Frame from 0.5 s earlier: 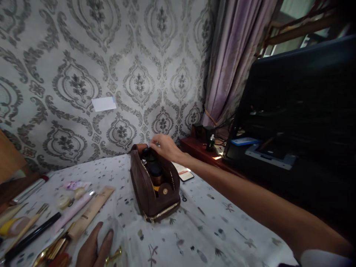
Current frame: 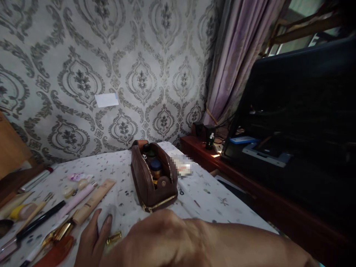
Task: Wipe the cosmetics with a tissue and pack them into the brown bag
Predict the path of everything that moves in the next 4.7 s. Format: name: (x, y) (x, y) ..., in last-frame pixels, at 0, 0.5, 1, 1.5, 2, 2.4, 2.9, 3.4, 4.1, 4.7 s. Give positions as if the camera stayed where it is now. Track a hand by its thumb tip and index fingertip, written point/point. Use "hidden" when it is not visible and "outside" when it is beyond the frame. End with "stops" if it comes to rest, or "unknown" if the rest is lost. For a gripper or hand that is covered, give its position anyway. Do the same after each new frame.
white tissue: hidden hidden (84, 216) hidden hidden hidden (96, 220) (98, 226) (102, 234) (100, 224)
small jar with yellow lid: (23, 212) (23, 212) (23, 212) hidden hidden hidden (112, 212) (119, 214) (110, 237) (116, 229)

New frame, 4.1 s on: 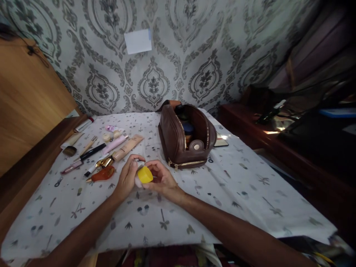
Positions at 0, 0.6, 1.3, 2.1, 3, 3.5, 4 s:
white tissue: (138, 172) (136, 165) (140, 172) (136, 172) (140, 174) (136, 168) (137, 168)
small jar with yellow lid: (144, 176) (149, 171) (150, 175) (149, 173) (148, 177) (151, 171) (154, 166)
left hand: (136, 161)/(144, 163) (140, 166)/(142, 155) (147, 170)/(146, 168) (142, 168)/(142, 166) (145, 170)/(145, 168) (141, 165)/(142, 163) (140, 164)/(139, 161)
right hand: (143, 188)/(146, 168) (146, 181)/(149, 167) (144, 182)/(147, 170) (145, 183)/(148, 169) (142, 186)/(147, 173) (147, 182)/(152, 169) (152, 172)/(154, 163)

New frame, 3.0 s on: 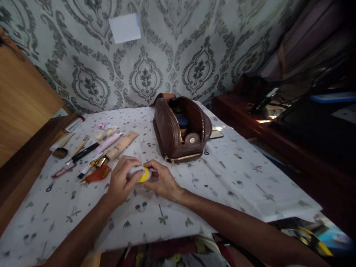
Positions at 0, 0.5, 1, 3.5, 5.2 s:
white tissue: (135, 172) (131, 166) (132, 166) hidden (130, 167)
small jar with yellow lid: (144, 175) (146, 168) (149, 163) (188, 132) (186, 130)
left hand: (140, 168)/(140, 166) (136, 163)/(137, 161) (135, 162)/(133, 158) unknown
right hand: (139, 184)/(143, 170) (142, 180)/(148, 166) (147, 169)/(150, 160) (194, 128)/(189, 130) (166, 182)/(174, 178)

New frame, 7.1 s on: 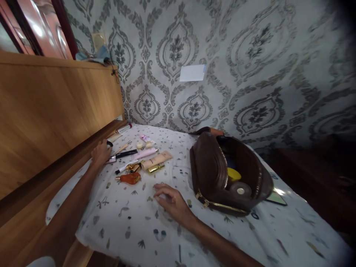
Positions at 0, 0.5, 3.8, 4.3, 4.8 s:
white tissue: (159, 176) (163, 179) hidden hidden (176, 210)
dark glass jar with black cap: (108, 145) (173, 176) (223, 218) (218, 224) (212, 218)
left hand: (112, 146)/(109, 141) (169, 181)/(171, 168) unknown
right hand: (154, 196)/(154, 197) (178, 186)/(173, 179) (189, 223)/(194, 199) (188, 224)/(191, 203) (198, 227)/(197, 202)

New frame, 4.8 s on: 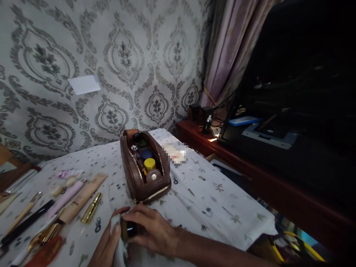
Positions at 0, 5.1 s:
dark glass jar with black cap: (129, 229) (136, 139)
right hand: (127, 247)/(121, 219) (134, 142)/(133, 138)

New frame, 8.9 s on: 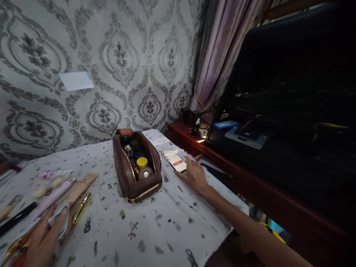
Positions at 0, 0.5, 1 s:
smartphone: (176, 161) (175, 167) (174, 178)

